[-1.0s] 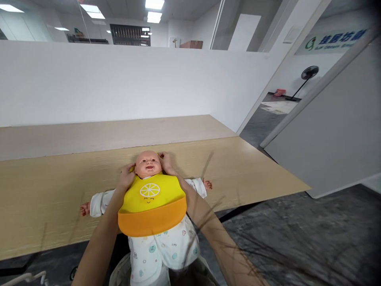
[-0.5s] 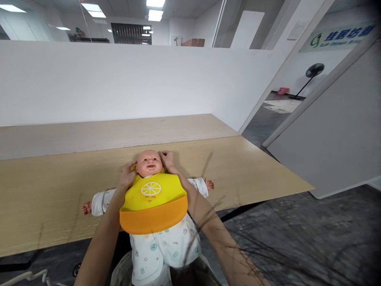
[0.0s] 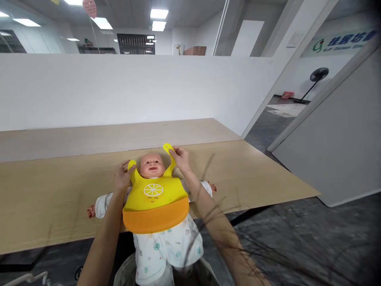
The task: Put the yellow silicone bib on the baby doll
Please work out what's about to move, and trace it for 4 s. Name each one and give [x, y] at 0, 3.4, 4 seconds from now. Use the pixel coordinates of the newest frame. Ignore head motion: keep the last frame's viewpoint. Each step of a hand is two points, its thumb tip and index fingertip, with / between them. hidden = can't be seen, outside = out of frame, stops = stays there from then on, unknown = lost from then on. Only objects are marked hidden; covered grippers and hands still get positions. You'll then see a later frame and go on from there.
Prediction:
yellow silicone bib: [154, 197] [228, 171] [228, 172]
left hand: [136, 164]/[132, 162] [137, 228]/[134, 228] [140, 225]/[135, 216]
right hand: [168, 148]/[168, 150] [260, 189]/[261, 186] [192, 222]/[178, 222]

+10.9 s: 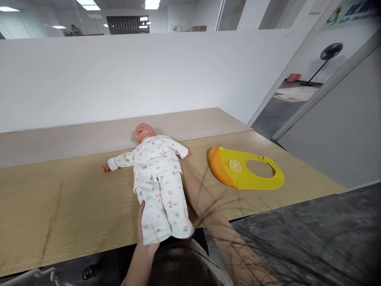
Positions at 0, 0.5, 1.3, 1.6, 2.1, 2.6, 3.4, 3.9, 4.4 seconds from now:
baby doll in white pajamas: [156, 167] [161, 171] stops
left hand: [147, 198]/[155, 193] [154, 203]/[159, 196] [160, 251]/[154, 242] [174, 271]/[186, 265] unknown

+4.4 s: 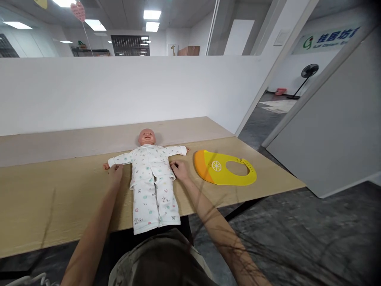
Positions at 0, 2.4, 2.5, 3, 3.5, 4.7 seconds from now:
yellow silicone bib: [221, 168] [221, 168] [221, 168] [220, 167] [217, 164] [181, 172]
left hand: [122, 165]/[123, 167] [121, 169]/[121, 168] [122, 169]/[122, 168] [122, 169]/[121, 168] [123, 170]/[122, 168] [139, 179]/[147, 181]

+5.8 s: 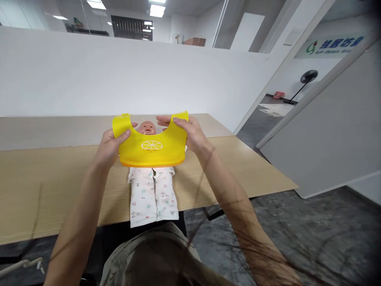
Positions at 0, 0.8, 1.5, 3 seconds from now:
yellow silicone bib: [152, 147] [148, 146] [148, 149] [151, 155]
left hand: [133, 130]/[135, 126] [136, 128]/[137, 128] [138, 134]/[138, 134] [140, 132]/[140, 133]
right hand: [172, 117]/[161, 119] [158, 119]/[156, 117] [159, 131]/[157, 129] [151, 128]/[150, 131]

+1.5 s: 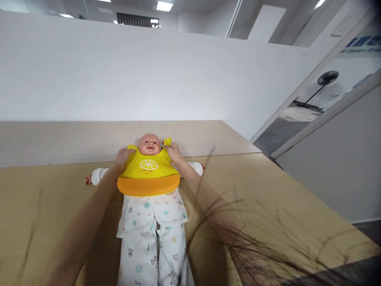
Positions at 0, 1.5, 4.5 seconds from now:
yellow silicone bib: [149, 169] [152, 177] [151, 182]
right hand: [164, 147]/[161, 144] [154, 142]/[152, 145] [153, 142]/[148, 142]

